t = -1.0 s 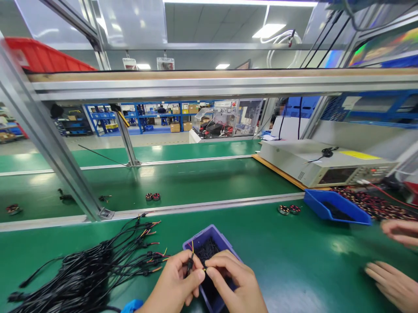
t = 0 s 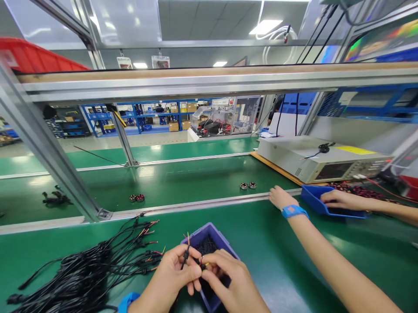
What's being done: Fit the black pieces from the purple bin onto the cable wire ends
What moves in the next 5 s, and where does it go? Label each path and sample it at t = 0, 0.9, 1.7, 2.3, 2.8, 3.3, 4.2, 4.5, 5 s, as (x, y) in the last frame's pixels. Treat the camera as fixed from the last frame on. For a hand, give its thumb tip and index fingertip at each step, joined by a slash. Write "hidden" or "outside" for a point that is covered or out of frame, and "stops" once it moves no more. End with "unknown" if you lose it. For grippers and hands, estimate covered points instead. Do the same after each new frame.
black cable with colored wire ends: (187, 259) (186, 264) (185, 263) (186, 262) (188, 263) (186, 269) (203, 264) stops
left hand: (205, 263)/(198, 262) (207, 265)/(200, 270) (203, 266)/(194, 273) (204, 269)/(195, 274) (201, 276)/(196, 265) (187, 241)/(195, 249) (212, 251)/(207, 265) (210, 249)/(206, 266) (207, 248)/(205, 266)
right hand: (203, 266)/(200, 268) (206, 261)/(200, 268) (210, 253)/(205, 260) (208, 258)/(201, 267) (209, 269)/(204, 275) (207, 257)/(202, 259) (218, 249)/(212, 259) (219, 250)/(212, 252) (216, 251)/(212, 250)

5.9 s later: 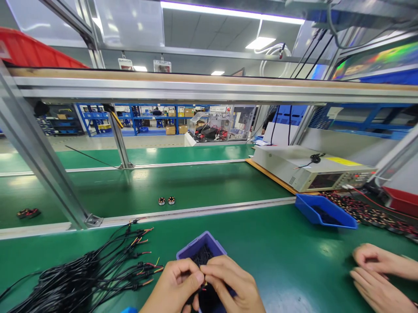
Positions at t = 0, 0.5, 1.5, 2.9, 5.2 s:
black cable with colored wire ends: (199, 286) (203, 297) (201, 293) (199, 289) (113, 197)
left hand: (206, 268)/(201, 284) (215, 282)/(205, 295) (213, 277)/(204, 294) (210, 275)/(200, 288) (77, 265)/(89, 253)
right hand: (209, 273)/(199, 273) (213, 267)/(212, 266) (210, 269)/(209, 270) (208, 273)/(202, 281) unknown

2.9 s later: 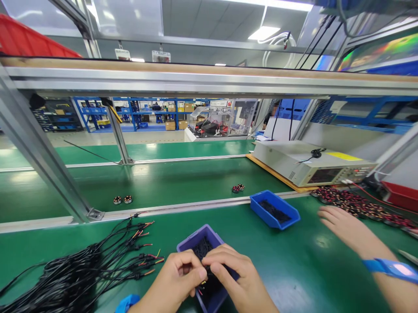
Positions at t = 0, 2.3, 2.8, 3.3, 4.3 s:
black cable with colored wire ends: (199, 278) (113, 190) stops
black cable with colored wire ends: hidden hidden (51, 296) outside (169, 268)
left hand: (210, 265)/(200, 278) (80, 256)/(92, 245) (35, 311)/(54, 288) outside (182, 263)/(177, 271)

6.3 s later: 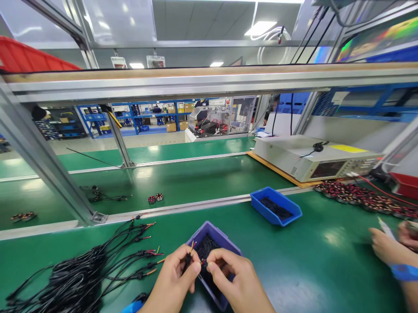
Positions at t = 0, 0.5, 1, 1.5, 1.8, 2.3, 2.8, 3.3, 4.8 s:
black cable with colored wire ends: (187, 261) (187, 261) (186, 258) (186, 257) (185, 256) (186, 259) (183, 269) (183, 270) (191, 263)
left hand: (202, 257)/(197, 266) (202, 259)/(199, 269) (201, 254)/(197, 264) (201, 254)/(197, 264) (200, 252)/(196, 263) (202, 254)/(194, 266) (194, 268)/(192, 271) (193, 269)/(193, 274) (207, 265)/(200, 273)
right hand: (211, 262)/(209, 270) (215, 261)/(212, 271) (210, 259)/(208, 267) (211, 258)/(208, 263) (208, 259)/(207, 268) (211, 257)/(209, 266) (212, 262)/(213, 277) (212, 265)/(212, 278) (208, 255)/(205, 258)

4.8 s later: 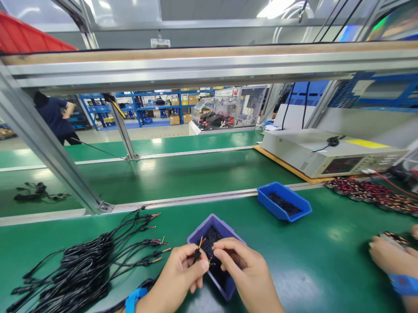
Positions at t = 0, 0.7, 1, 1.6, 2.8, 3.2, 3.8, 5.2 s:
black cable with colored wire ends: (197, 255) (198, 257) (196, 254) (196, 253) (194, 250) (205, 260) (203, 264) (205, 273)
left hand: (215, 257)/(206, 264) (213, 259)/(207, 268) (214, 257)/(205, 265) (214, 260)/(205, 267) (200, 248)/(204, 239) (214, 252)/(216, 251) (212, 247)/(206, 257) (214, 253)/(207, 264)
right hand: (215, 247)/(212, 250) (221, 253)/(214, 261) (218, 254)/(211, 263) (217, 249)/(212, 255) (214, 249)/(209, 249) (214, 247)/(215, 259) (221, 243)/(215, 250) (224, 246)/(217, 248)

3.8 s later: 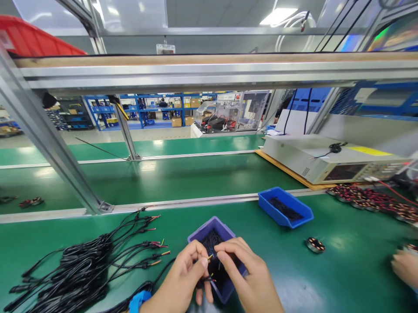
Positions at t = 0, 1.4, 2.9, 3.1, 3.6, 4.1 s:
black cable with colored wire ends: (203, 268) (205, 277) (204, 272) (204, 273) (202, 271) (205, 274)
left hand: (212, 251)/(206, 261) (214, 257)/(207, 268) (212, 257)/(205, 267) (212, 257)/(205, 267) (206, 253)/(204, 264) (207, 260)/(200, 262)
right hand: (222, 247)/(215, 254) (224, 251)/(217, 252) (219, 248)/(216, 261) (218, 250)/(215, 263) (216, 258)/(210, 264) (215, 260)/(211, 270)

